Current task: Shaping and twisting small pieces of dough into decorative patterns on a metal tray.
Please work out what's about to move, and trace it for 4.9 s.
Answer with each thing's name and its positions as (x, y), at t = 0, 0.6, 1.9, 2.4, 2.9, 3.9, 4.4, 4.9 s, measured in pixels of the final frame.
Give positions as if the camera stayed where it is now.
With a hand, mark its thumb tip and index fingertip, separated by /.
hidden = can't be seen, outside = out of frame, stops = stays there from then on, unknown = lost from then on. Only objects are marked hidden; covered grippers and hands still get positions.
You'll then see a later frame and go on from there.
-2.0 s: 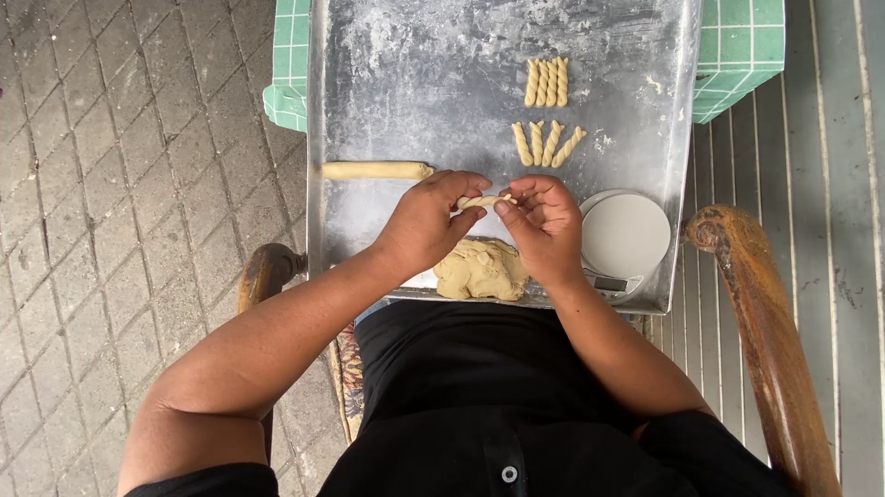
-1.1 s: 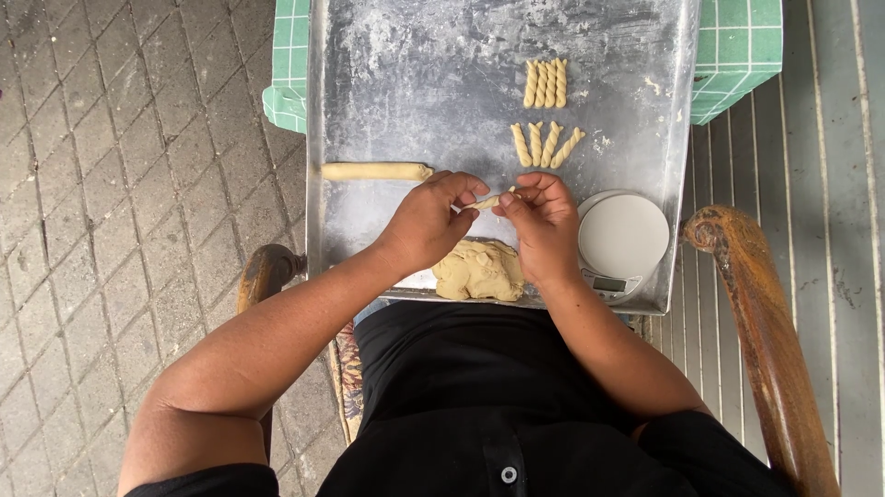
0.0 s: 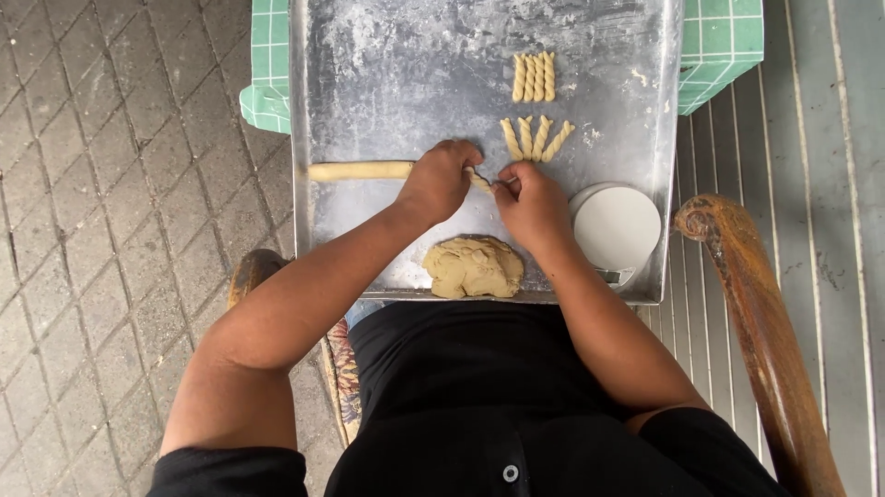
left hand: (464, 170)/(474, 161) (463, 180)/(470, 176) (453, 178)/(462, 165) (481, 184)/(480, 176) (487, 191)/(481, 180) (460, 164)/(465, 153) (465, 180)/(466, 169) (475, 173)/(483, 167)
right hand: (497, 186)/(502, 179) (492, 199)/(490, 187) (497, 187)/(486, 173) (497, 198)/(498, 184) (495, 200)/(505, 195) (488, 194)/(495, 183) (480, 192)/(486, 180) (476, 182)/(479, 177)

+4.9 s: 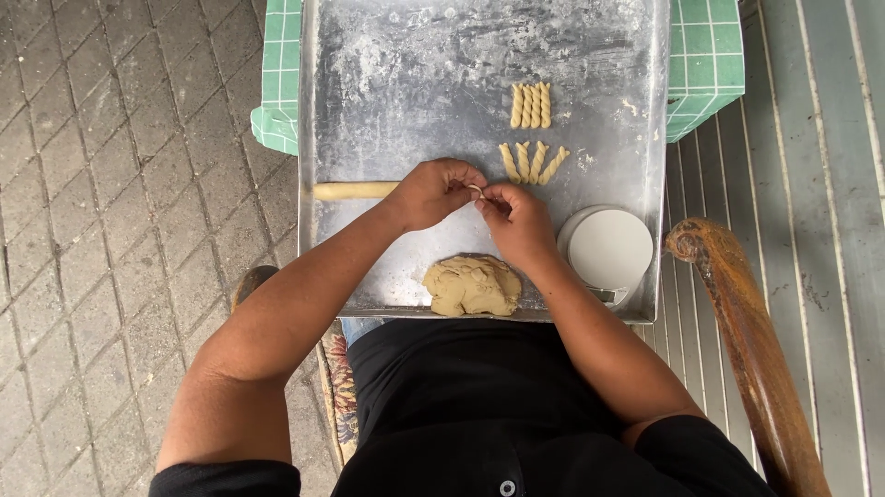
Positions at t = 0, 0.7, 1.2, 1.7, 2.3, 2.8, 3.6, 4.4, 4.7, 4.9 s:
twisted dough strip: (478, 192) (490, 169) (489, 166) (489, 162) (488, 164) (488, 164) stops
left hand: (477, 194)/(484, 188) (483, 185)/(478, 172) (494, 187)/(485, 181) (473, 144)/(472, 145) (478, 147)/(479, 147) (466, 162)/(477, 153) (471, 166)/(473, 143) (480, 157)/(499, 145) (477, 154)/(488, 152) (475, 159)/(479, 153)
right hand: (477, 202)/(480, 197) (505, 160)/(504, 136) (484, 156)/(478, 136) (498, 159)/(504, 148) (492, 189)/(497, 173) (488, 196)/(493, 178) (493, 195)/(499, 175) (490, 188)/(503, 174) (486, 180)/(497, 168) (487, 180)/(495, 170)

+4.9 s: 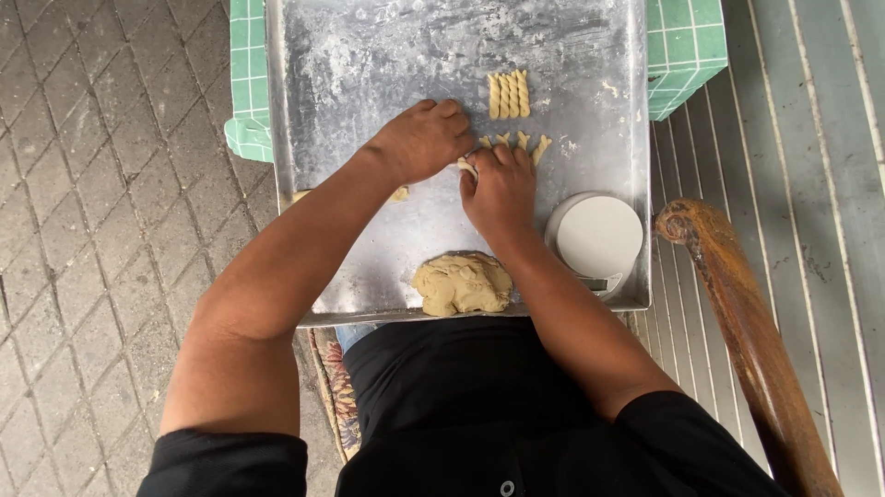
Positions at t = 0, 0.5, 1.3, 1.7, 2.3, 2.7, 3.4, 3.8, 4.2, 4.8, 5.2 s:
left hand: (454, 153)/(457, 146) (471, 157)/(474, 157) (472, 150)/(478, 142) (464, 146)/(469, 138) (468, 140)/(474, 132) (464, 130)/(467, 126) (453, 166)/(469, 148) (469, 175)/(484, 166) (471, 187)/(485, 177) (481, 196)/(481, 173) (481, 193)/(477, 159)
right hand: (467, 174)/(474, 164) (489, 176)/(493, 167) (486, 178)/(494, 169) (487, 177)/(492, 171) (486, 178)/(490, 171) (486, 179)/(490, 170) (461, 198)/(478, 155) (550, 155)/(552, 137) (534, 190)/(532, 174) (532, 192)/(529, 182) (533, 186)/(538, 157)

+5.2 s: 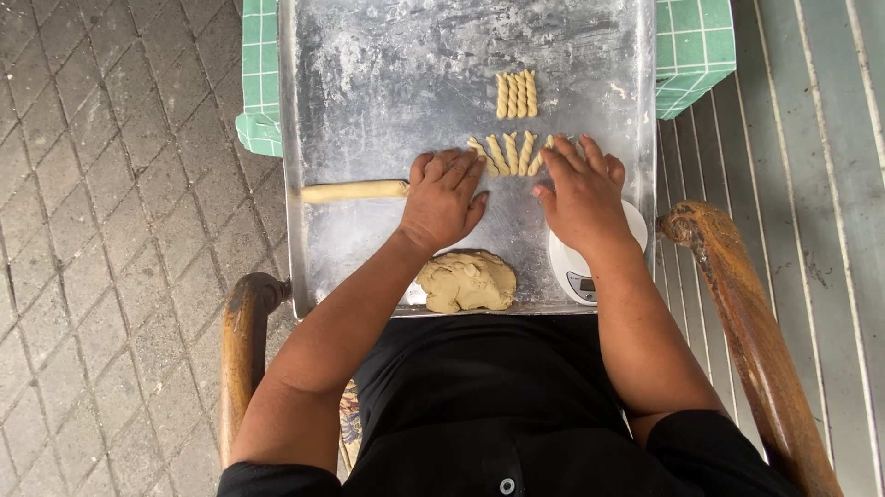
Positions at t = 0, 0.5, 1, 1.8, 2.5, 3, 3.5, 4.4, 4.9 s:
left hand: (486, 193)/(484, 159) (483, 189)/(479, 154) (487, 195)/(484, 152) (510, 201)/(505, 144) (528, 218)/(522, 156) (502, 192)/(478, 136) (503, 195)/(502, 143) (455, 250)/(456, 221) (447, 293)/(448, 249)
right hand: (539, 186)/(545, 158) (532, 195)/(545, 160) (529, 199)/(543, 160) (524, 203)/(543, 156) (530, 170)/(530, 133) (514, 178)/(513, 133) (511, 186)/(516, 135) (514, 45)/outside (473, 299)/(465, 266)

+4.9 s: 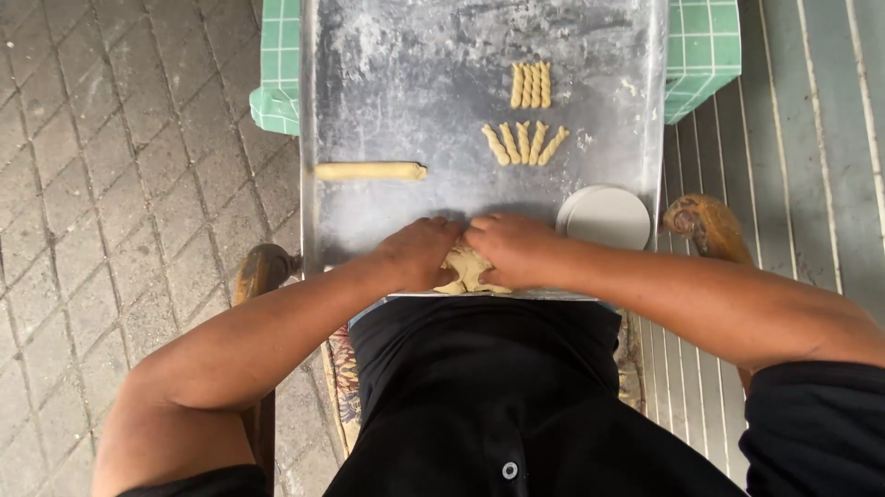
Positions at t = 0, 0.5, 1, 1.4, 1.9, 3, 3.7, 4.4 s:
small piece of dough: hidden hidden (417, 172) (440, 174) (428, 168) (468, 187) (481, 196) (476, 209)
left hand: (456, 276)/(458, 234) (403, 184)/(405, 150) (405, 180)/(407, 167) (407, 179)/(411, 164) (400, 173)/(405, 148) (462, 187)/(465, 175) (478, 199)/(485, 193) (473, 207)/(474, 201)
right hand: (482, 282)/(475, 250) (423, 191)/(419, 168) (415, 175)/(418, 173) (437, 184)/(440, 174) (427, 168)/(427, 157) (475, 185)/(471, 175) (478, 204)/(488, 195) (471, 214)/(483, 207)

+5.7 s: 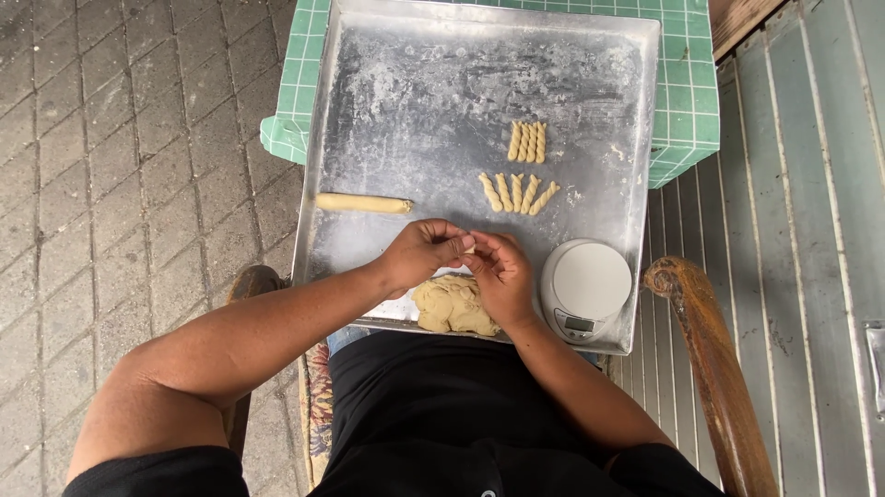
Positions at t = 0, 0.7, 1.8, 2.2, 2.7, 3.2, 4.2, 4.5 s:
left hand: (475, 238)/(472, 242) (469, 236)/(474, 231) (466, 248)/(468, 239) (465, 238)/(471, 233) (466, 236)/(468, 227) (466, 242)/(469, 233) (463, 255)/(463, 231) (459, 245)/(461, 235)

